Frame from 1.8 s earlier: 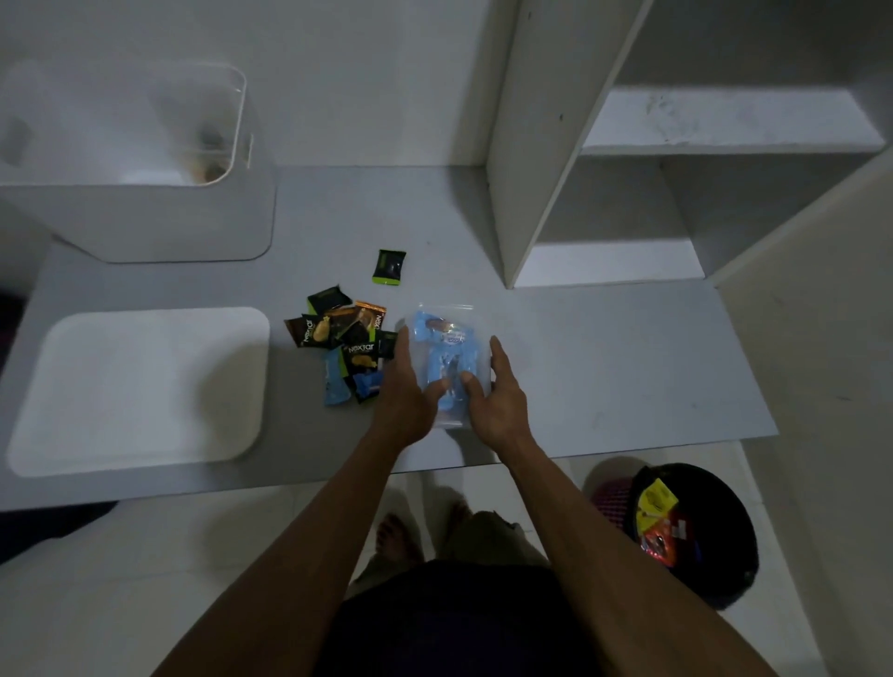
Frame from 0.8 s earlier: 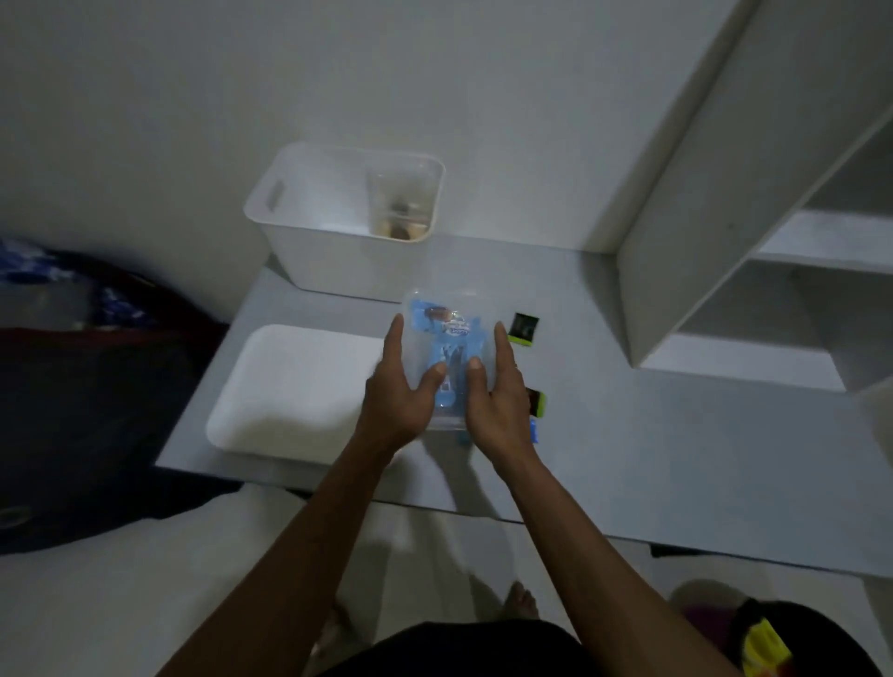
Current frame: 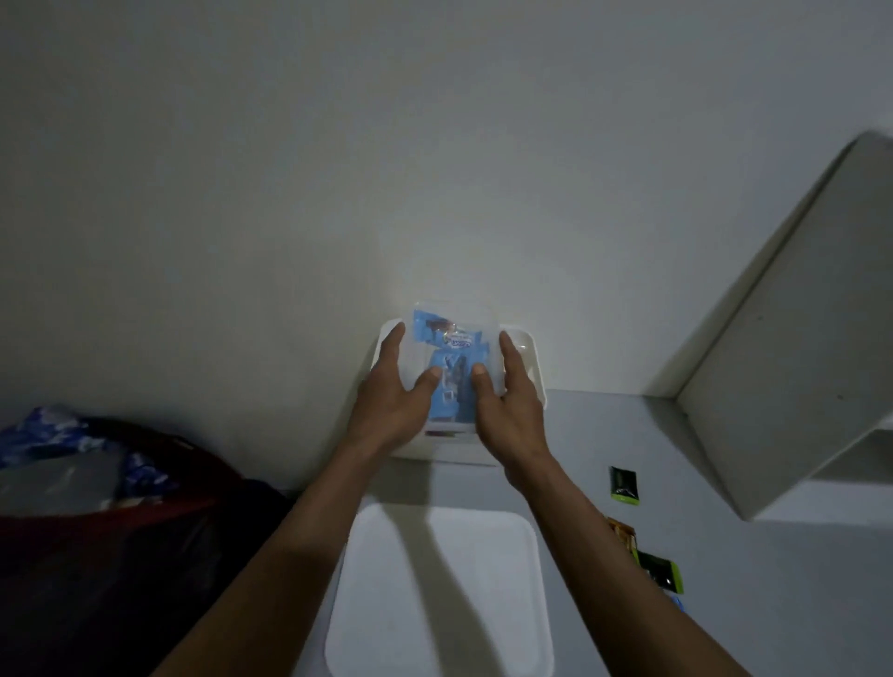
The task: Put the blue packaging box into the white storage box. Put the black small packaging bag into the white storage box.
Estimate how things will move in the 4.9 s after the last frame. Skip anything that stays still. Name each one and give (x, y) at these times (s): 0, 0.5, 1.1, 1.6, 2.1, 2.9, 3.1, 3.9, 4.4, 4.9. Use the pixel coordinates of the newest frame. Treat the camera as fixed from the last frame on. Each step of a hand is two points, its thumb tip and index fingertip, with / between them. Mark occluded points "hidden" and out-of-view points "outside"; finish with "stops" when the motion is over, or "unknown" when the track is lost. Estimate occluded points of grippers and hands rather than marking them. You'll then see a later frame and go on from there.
clear box with blue packets: (451, 368) (433, 350) (419, 389) stops
bunch of black-green and light blue packets: (612, 596) (612, 596) (612, 596) (612, 596) (612, 596) (612, 596) (612, 596) (629, 608) (637, 623) (654, 624)
bunch of black-green and dark blue packets: (664, 576) (664, 576) (664, 576) (664, 576) (664, 576) (664, 576) (664, 576) (678, 597) (679, 594) (688, 593)
left hand: (438, 364)/(400, 320) (419, 344)/(401, 312) (408, 390)/(390, 364) (416, 388)/(400, 358) (426, 367)/(408, 342) (583, 646)/(555, 593) (621, 639)/(588, 587) (639, 591)/(606, 557) (648, 608)/(623, 596) (671, 618)/(642, 602)
right hand: (480, 359)/(505, 329) (444, 343)/(466, 323) (434, 389)/(455, 368) (423, 394)/(446, 375) (453, 368)/(471, 350) (732, 671)/(740, 651) (701, 636)/(711, 605) (678, 609)/(676, 586) (673, 597)/(676, 592) (687, 587)/(685, 576)

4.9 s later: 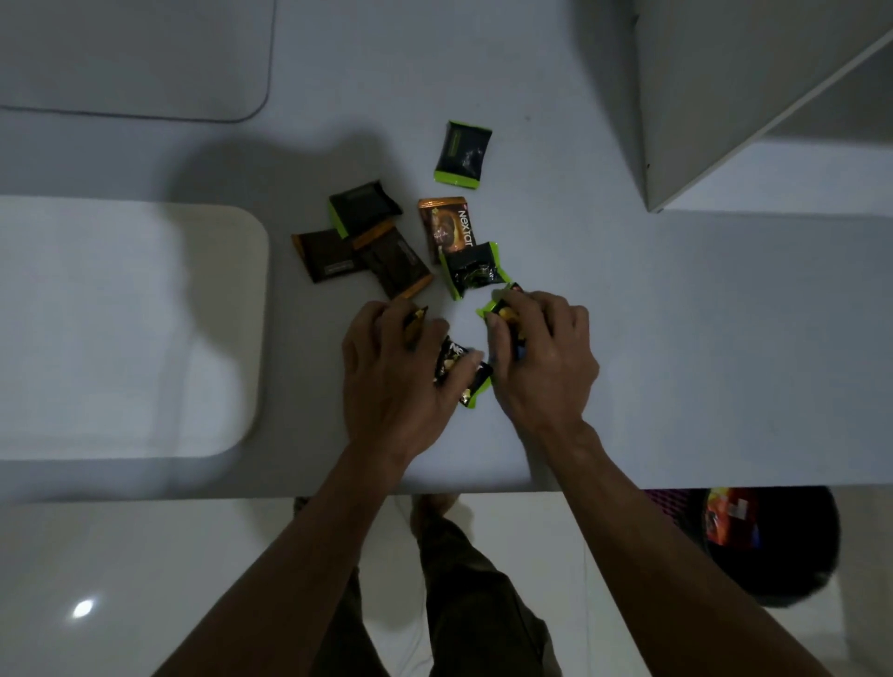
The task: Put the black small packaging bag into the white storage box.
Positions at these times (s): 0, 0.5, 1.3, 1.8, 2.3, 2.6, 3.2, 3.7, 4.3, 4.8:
bunch of black-green and light blue packets: (444, 357) (450, 357) outside outside hidden hidden hidden hidden hidden hidden
bunch of black-green and dark blue packets: (505, 318) (522, 316) outside outside hidden hidden hidden hidden hidden hidden
bunch of dark brown and black packets: (360, 241) (360, 241) (360, 241) (360, 241) (360, 241) (360, 241) (376, 237) (362, 220) (379, 208) (384, 196)
bunch of orange and black-green packets: (459, 244) (459, 244) (459, 244) (459, 244) (459, 244) (459, 244) (445, 217) (456, 144) (444, 176) (445, 193)
left hand: (462, 352)/(431, 332) (462, 343)/(449, 336) outside outside outside outside (384, 222)/(355, 185) (402, 199)/(373, 162) (394, 181)/(377, 160) (393, 167)/(368, 135)
right hand: (503, 311)/(510, 295) (520, 313)/(529, 291) outside outside outside outside (437, 210)/(469, 159) (434, 156)/(453, 104) (430, 150)/(448, 139) (444, 197)/(452, 141)

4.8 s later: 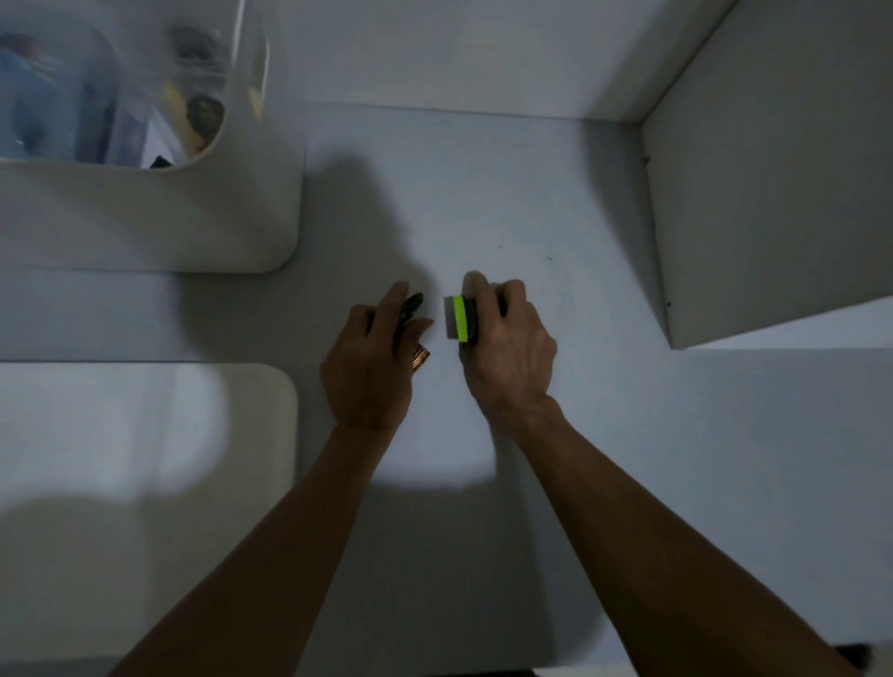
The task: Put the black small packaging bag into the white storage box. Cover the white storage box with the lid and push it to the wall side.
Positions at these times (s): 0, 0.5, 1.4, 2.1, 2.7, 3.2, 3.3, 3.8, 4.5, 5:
bunch of dark brown and black packets: (407, 328) (343, 272) outside hidden hidden hidden hidden hidden hidden hidden
bunch of orange and black-green packets: (466, 318) (447, 273) outside hidden hidden hidden hidden hidden hidden hidden
white storage box lid: (123, 505) (123, 505) (123, 505) (123, 505) (123, 505) (123, 505) (85, 516) (71, 535) outside outside
left hand: (421, 321)/(397, 289) (349, 251)/(298, 202) outside outside outside outside outside outside outside outside
right hand: (469, 337)/(477, 286) (459, 273)/(497, 200) outside outside (225, 522)/(292, 457) (225, 549)/(295, 498) (220, 547)/(291, 497) (192, 564)/(290, 519) outside outside/(32, 13)

